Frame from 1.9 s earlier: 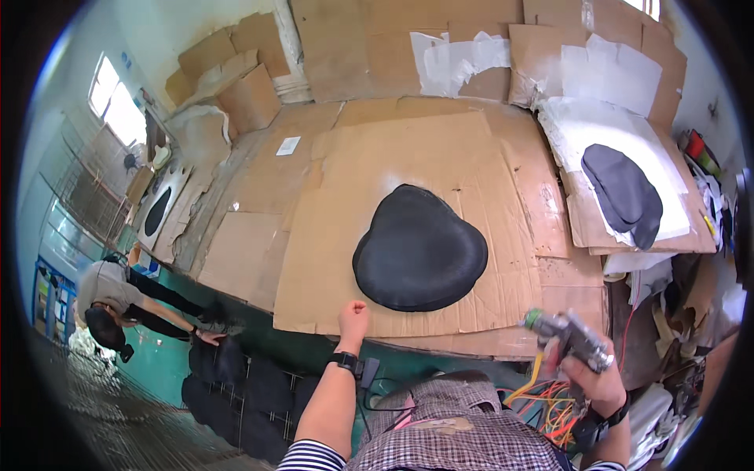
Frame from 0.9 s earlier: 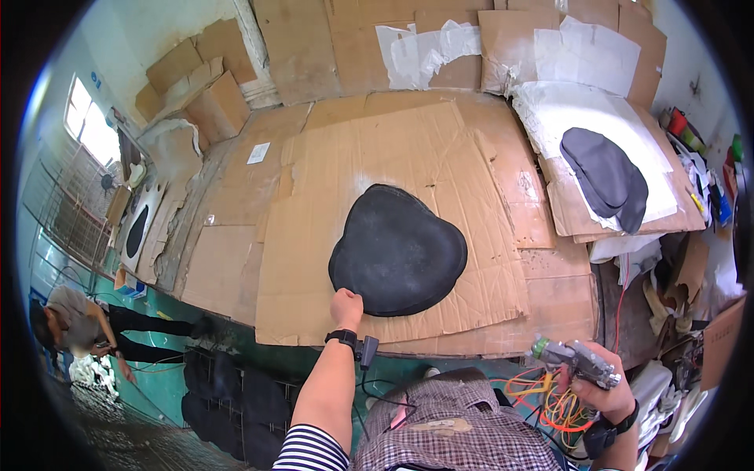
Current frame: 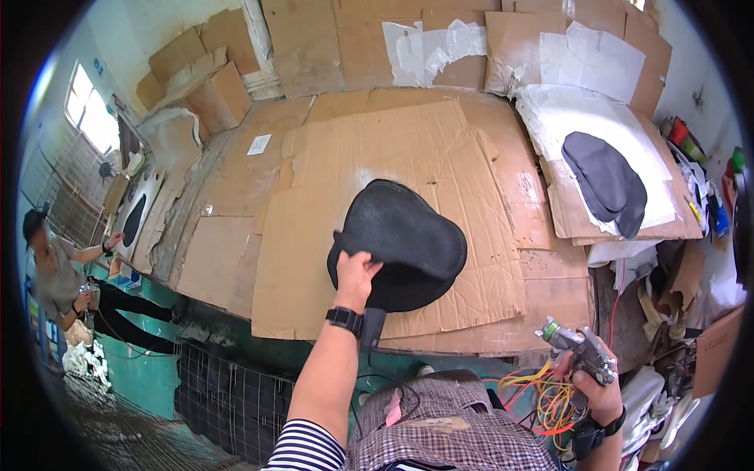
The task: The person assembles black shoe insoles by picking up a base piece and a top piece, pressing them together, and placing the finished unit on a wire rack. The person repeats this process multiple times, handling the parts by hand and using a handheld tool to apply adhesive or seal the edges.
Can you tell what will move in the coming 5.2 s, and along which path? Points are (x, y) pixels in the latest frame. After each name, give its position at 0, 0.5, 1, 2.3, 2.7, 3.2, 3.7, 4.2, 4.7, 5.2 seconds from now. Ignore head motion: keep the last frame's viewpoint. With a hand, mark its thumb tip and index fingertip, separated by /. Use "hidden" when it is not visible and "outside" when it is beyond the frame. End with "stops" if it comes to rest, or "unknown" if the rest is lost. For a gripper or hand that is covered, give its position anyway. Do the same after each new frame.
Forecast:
metal spray gun with green nozzle: (583, 349) (572, 362) (590, 377) (572, 343) (573, 343) (582, 370) (569, 367) (442, 426) (377, 466) outside
black saddle-shaped fabric piece: (398, 233) (329, 225) (244, 314) (264, 299) (266, 311) (266, 309) (233, 339) (261, 406) (274, 449) (300, 470)
left hand: (368, 254)/(359, 243) (251, 203)/(248, 198) (190, 303)/(187, 293) (221, 309)/(217, 297) (225, 309)/(219, 297) (223, 318)/(219, 308) (218, 363)/(209, 354) (245, 437)/(232, 427) (274, 458)/(265, 457) outside
right hand: (576, 376)/(576, 334) (561, 387)/(561, 349) (581, 401)/(581, 361) (559, 372)/(559, 334) (561, 374)/(563, 330) (574, 390)/(573, 350) (562, 391)/(562, 351) (437, 457)/(445, 416) outside/(375, 456) outside/(369, 465)

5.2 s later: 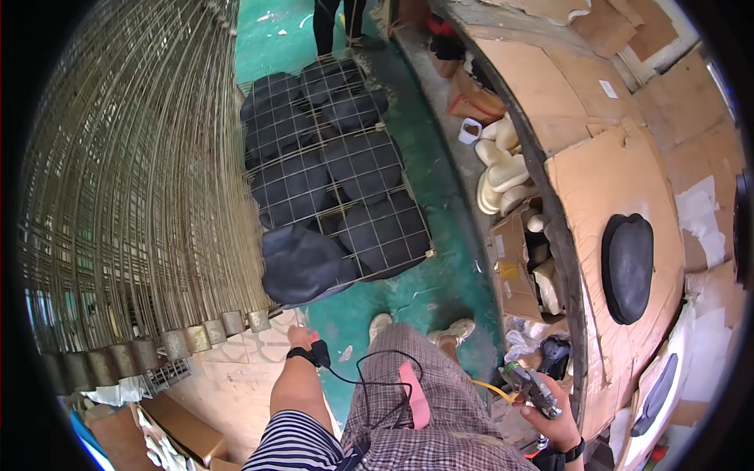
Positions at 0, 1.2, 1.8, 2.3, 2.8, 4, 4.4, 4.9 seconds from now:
metal spray gun with green nozzle: (533, 389) (610, 386) (582, 360) (538, 367) (525, 360) (645, 429) (663, 403) (660, 399)
black saddle-shaped fabric piece: (628, 268) (644, 257) (490, 237) (409, 216) (389, 229) hidden hidden hidden
left hand: (308, 329)/(299, 323) (641, 215)/(643, 216) (453, 243)/(460, 225) (393, 214)/(395, 206) (369, 288)/(363, 290) (548, 241)/(544, 231) (547, 242)/(543, 233) (561, 241)/(558, 234)
right hand: (521, 409)/(529, 378) (603, 394)/(608, 380) (577, 375)/(578, 355) (531, 384)/(536, 361) (519, 376)/(524, 353) (639, 433)/(646, 418) (659, 405)/(663, 394) (653, 405)/(661, 387)

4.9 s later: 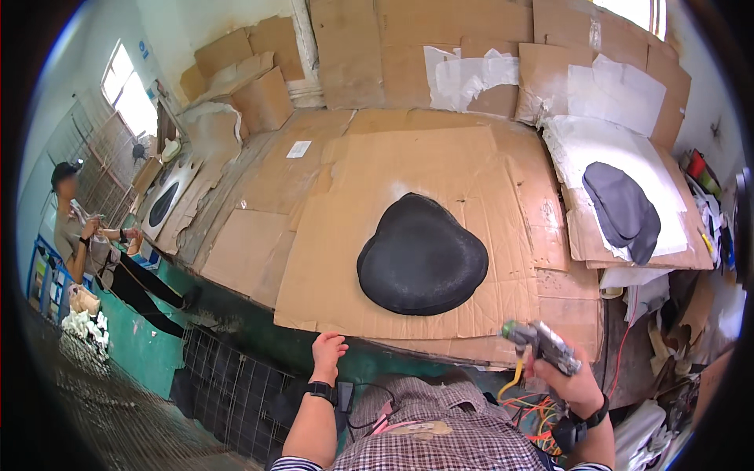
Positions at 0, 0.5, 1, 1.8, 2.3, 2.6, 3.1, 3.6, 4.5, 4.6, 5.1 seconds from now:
metal spray gun with green nozzle: (545, 345) (577, 324) (576, 337) (587, 353) (580, 336) (576, 349) (579, 367) (583, 324) (571, 357) stops
black saddle-shaped fabric piece: (421, 257) (421, 257) (421, 257) (427, 255) (421, 228) (325, 209) (283, 290) (281, 289) (286, 289) (289, 289) (297, 280)
left hand: (340, 338)/(337, 333) (358, 323)/(356, 319) (376, 298)/(369, 291) (381, 288)/(379, 285) (376, 220)/(374, 209) (268, 214)/(275, 199) (237, 289)/(238, 278) (246, 292)/(243, 276) (255, 293)/(252, 276) (259, 293)/(256, 276) (262, 284)/(259, 269)
right hand: (534, 368)/(534, 333) (564, 344)/(566, 314) (563, 364)/(563, 334) (578, 373)/(578, 342) (573, 356)/(573, 324) (569, 367)/(569, 335) (570, 389)/(567, 358) (572, 340)/(573, 312) (559, 378)/(561, 346) (560, 376)/(562, 343) (565, 374)/(565, 341)

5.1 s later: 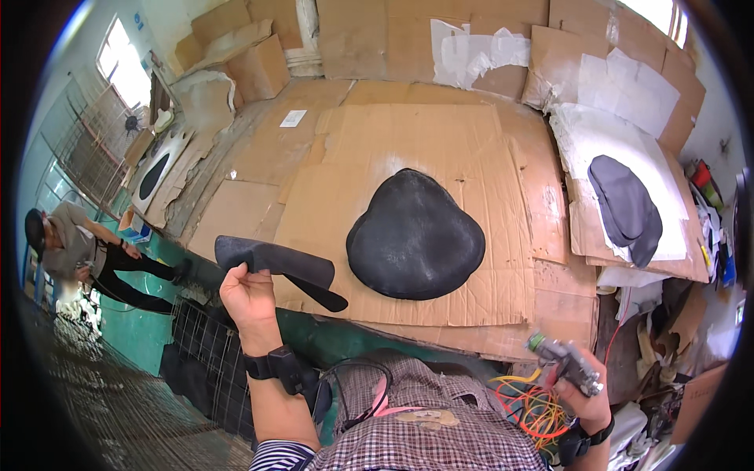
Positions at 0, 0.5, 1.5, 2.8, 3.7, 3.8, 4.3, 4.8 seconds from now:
metal spray gun with green nozzle: (569, 363) (573, 366) (421, 361) (301, 386) (512, 345) (506, 336) (441, 335) (353, 377)
black saddle-shaped fabric piece: (277, 263) (284, 261) (221, 333) (218, 411) stops
black saddle-shaped fabric piece: (415, 237) (415, 237) (415, 237) (415, 237) (414, 236) (410, 227) (248, 315) (225, 380)
left hand: (241, 266)/(238, 249) (246, 262)/(243, 244) (216, 361)/(203, 344) (251, 385)/(249, 384) (366, 256)/(363, 253) (355, 232)/(358, 228) (228, 335)/(226, 326) (222, 392)/(220, 383)
right hand: (559, 383)/(561, 346) (563, 387)/(568, 351) (417, 387)/(419, 343) (302, 407)/(301, 380) (500, 365)/(507, 333) (494, 357)/(500, 327) (439, 355)/(431, 332) (352, 393)/(351, 370)

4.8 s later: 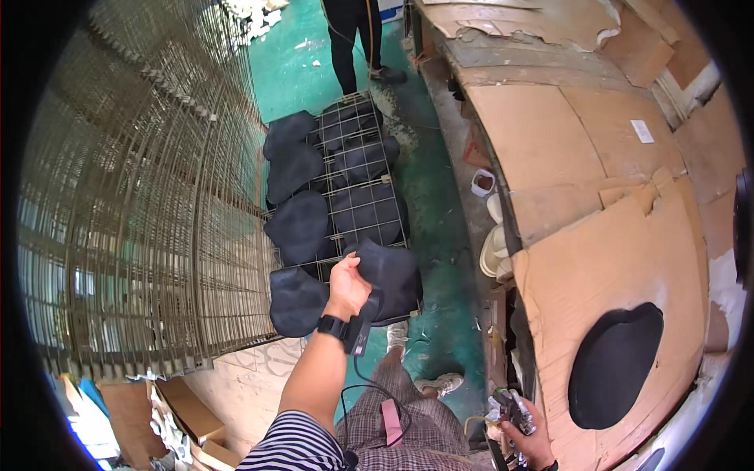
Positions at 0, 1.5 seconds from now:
metal spray gun with green nozzle: (512, 412) (529, 447)
black saddle-shaped fabric piece: (382, 261) (466, 323)
right hand: (501, 425)/(513, 400) (511, 461)/(531, 434)

